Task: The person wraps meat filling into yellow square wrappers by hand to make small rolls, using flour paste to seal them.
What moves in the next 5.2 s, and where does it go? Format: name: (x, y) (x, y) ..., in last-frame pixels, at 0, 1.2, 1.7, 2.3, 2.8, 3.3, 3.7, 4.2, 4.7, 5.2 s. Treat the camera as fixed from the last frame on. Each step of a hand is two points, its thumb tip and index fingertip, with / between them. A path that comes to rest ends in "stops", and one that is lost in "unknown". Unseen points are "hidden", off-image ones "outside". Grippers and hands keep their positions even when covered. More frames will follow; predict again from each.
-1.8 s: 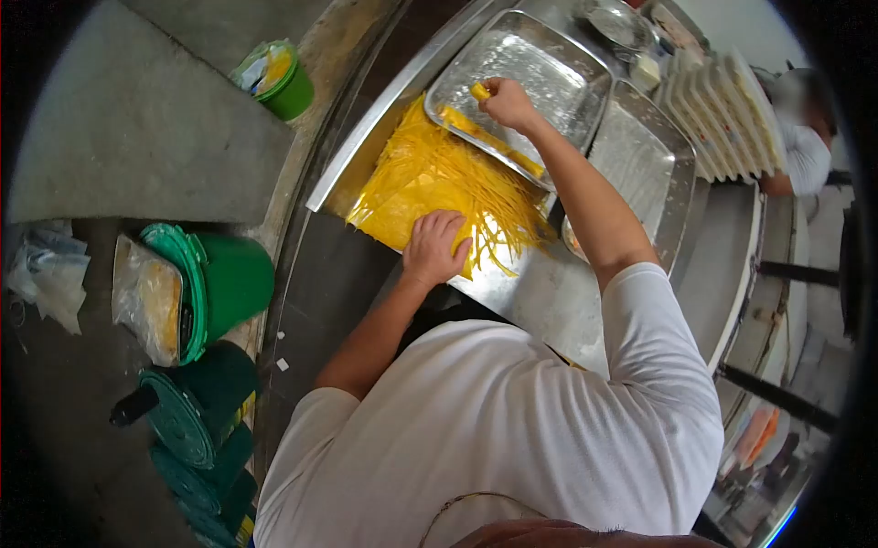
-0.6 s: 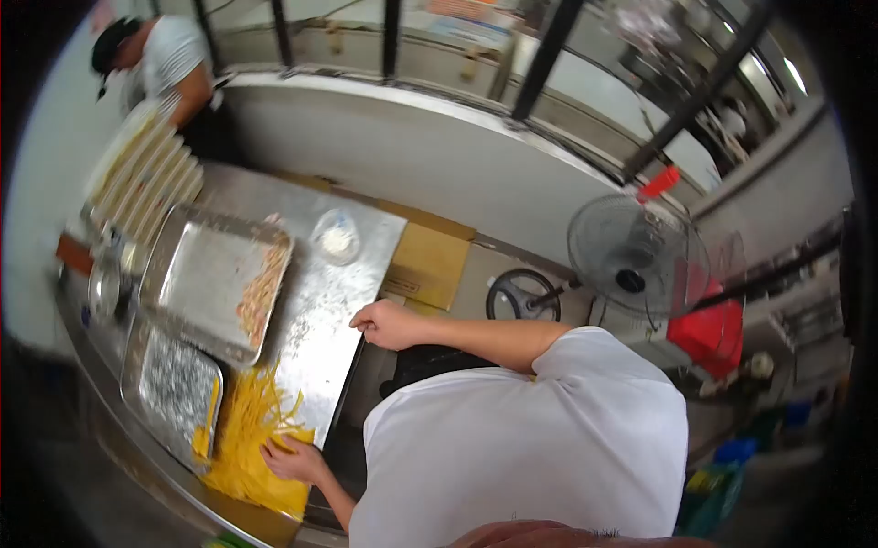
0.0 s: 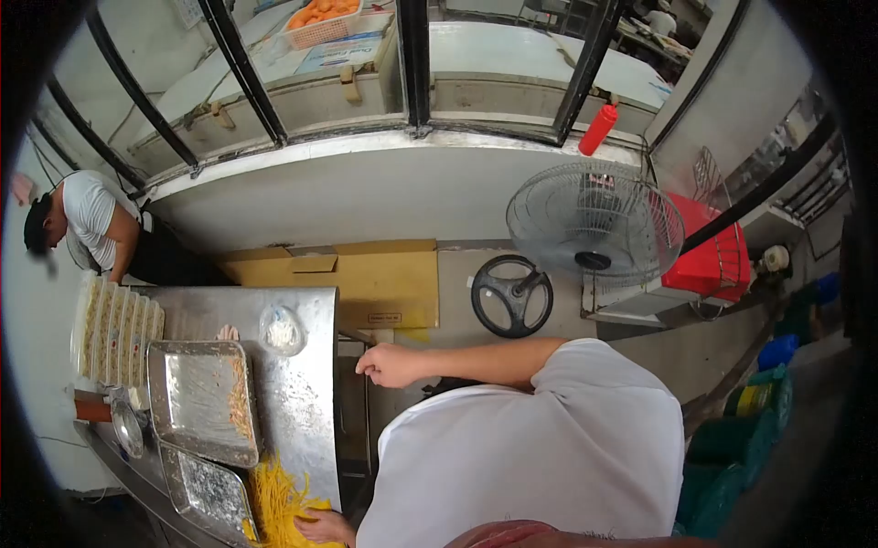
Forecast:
right hand: (375, 375)/(362, 371) (475, 459)/(460, 451) stops

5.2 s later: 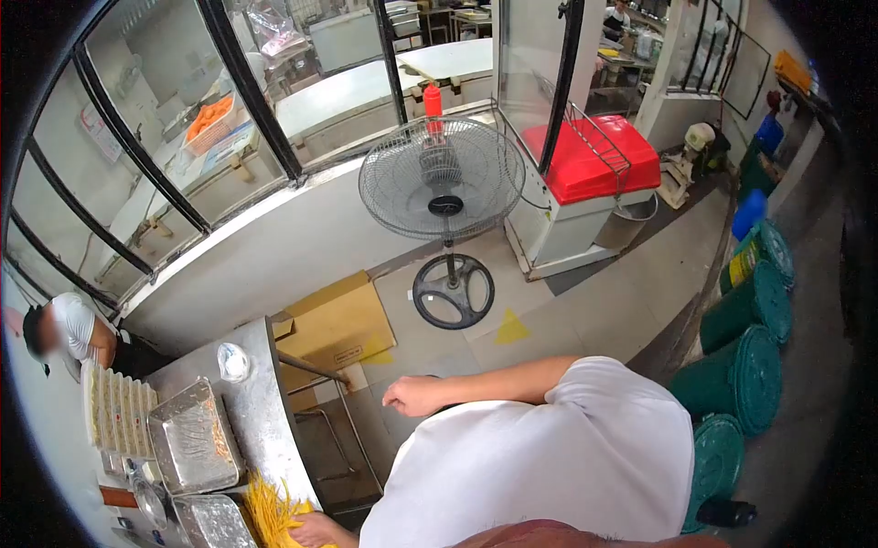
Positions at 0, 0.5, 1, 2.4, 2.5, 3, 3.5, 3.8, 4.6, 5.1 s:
left hand: (289, 516)/(287, 529) (290, 513)/(286, 523) (305, 516)/(300, 521) (274, 481)/(268, 489) (274, 483)/(268, 491) (285, 481)/(279, 488) (309, 520)/(303, 527) (310, 530)/(306, 537) (292, 501)/(286, 511) (285, 470)/(287, 480)
right hand: (402, 405)/(387, 404) (402, 406)/(390, 405) (395, 394)/(384, 392) (337, 341)/(327, 341) (335, 340)/(325, 342) (339, 348)/(330, 348) (329, 396)/(322, 396) (331, 424)/(322, 424) (311, 401)/(303, 402) (330, 358)/(321, 360)

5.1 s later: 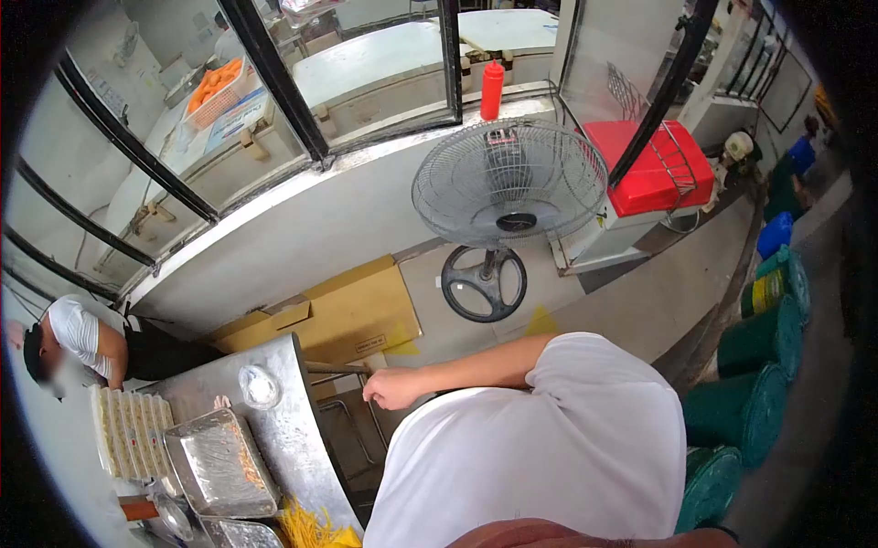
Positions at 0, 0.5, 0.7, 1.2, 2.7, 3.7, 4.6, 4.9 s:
thin yellow wrapper sheet: hidden (302, 521) (304, 494) (311, 489) stops
left hand: (328, 504)/(329, 510) (303, 510)/(311, 512) (316, 487)/(312, 487) (335, 484)/(318, 476) (335, 482)/(317, 477) (335, 481)/(318, 477) (329, 477)/(312, 475) (329, 480)/(320, 479)
right hand: (381, 399)/(368, 399) (374, 405)/(361, 405) (370, 421)/(357, 418) (389, 469)/(376, 464) (397, 492)/(384, 484) (390, 491)/(377, 484) (466, 469)/(449, 460) (516, 447)/(500, 436)

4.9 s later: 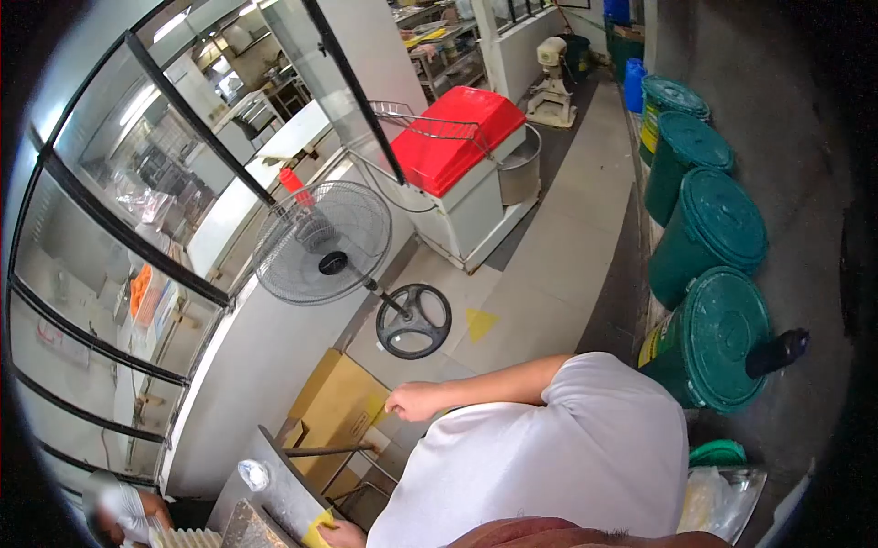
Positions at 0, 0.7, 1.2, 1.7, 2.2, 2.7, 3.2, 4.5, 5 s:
thin yellow wrapper sheet: (320, 530) (328, 537) (334, 537) (338, 530) (328, 532) (332, 529) (326, 520) stops
left hand: (327, 520)/(322, 523) (333, 525)/(322, 527) (336, 524)/(321, 524) (334, 522)/(317, 525) (310, 516)/(307, 520) outside (327, 537)/(319, 542) (324, 527)/(320, 532) (324, 527)/(319, 532)
right hand: (403, 413)/(389, 411) (391, 429)/(383, 429) (324, 452)/(320, 451) (306, 470)/(306, 470) (284, 513)/(286, 518) (288, 513)/(292, 519) (301, 507)/(297, 515) outside outside

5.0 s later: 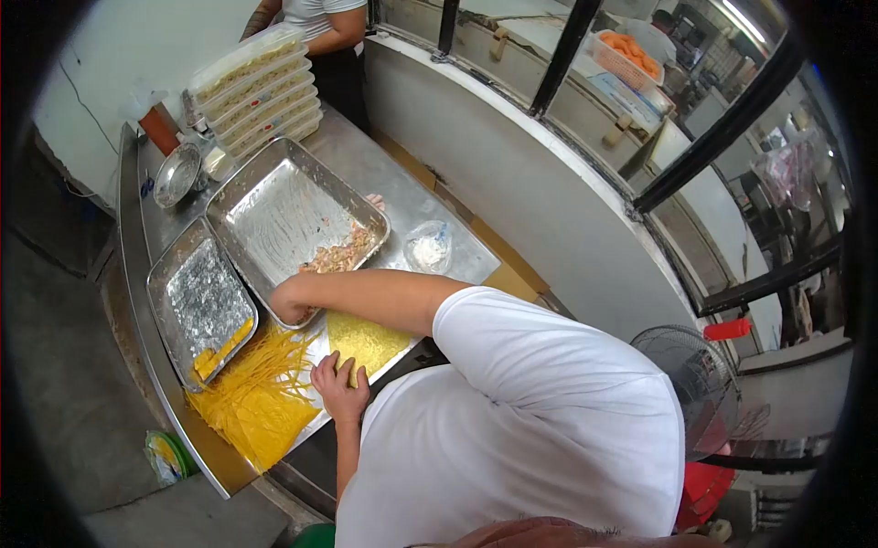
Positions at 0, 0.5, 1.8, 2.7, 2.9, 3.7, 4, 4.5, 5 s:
portion of pink meat filling: hidden hidden (291, 307) (353, 356) (353, 358) (360, 351) stops
left hand: (360, 370)/(351, 362) (355, 368)/(344, 358) (354, 371)/(341, 361) (343, 379)/(336, 373) stops
right hand: (298, 319)/(303, 321) (294, 303)/(302, 302) (283, 305)/(283, 313) (356, 357)/(358, 354) (351, 352)/(354, 350) (317, 310)/(311, 303) (300, 283)/(299, 285) (306, 299)/(305, 295) (311, 305)/(315, 304)

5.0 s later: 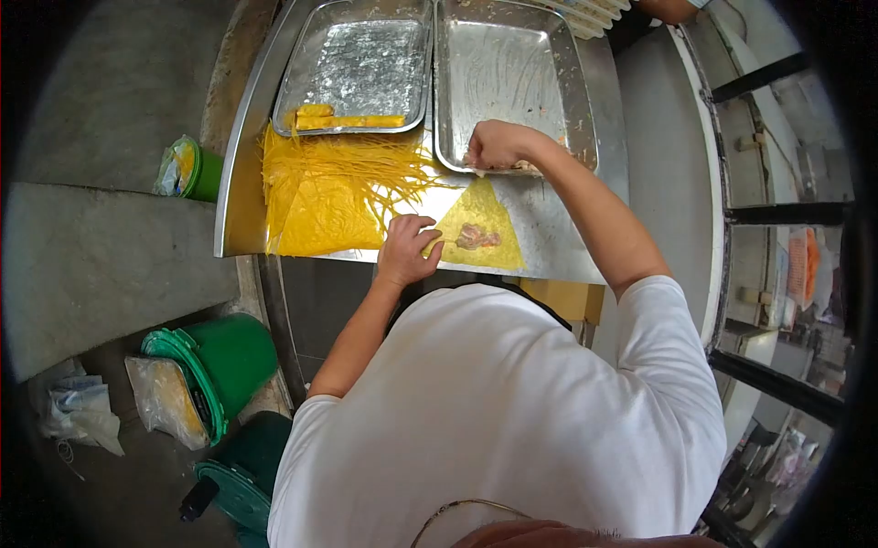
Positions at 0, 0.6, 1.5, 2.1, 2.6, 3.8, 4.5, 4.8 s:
right hand: (478, 162)/(480, 164) (490, 218)/(484, 220) (485, 221)/(495, 220) (490, 191)/(488, 184) (486, 236)/(490, 229) (478, 239)/(476, 234) (505, 199)/(497, 190) (475, 137)/(470, 135)

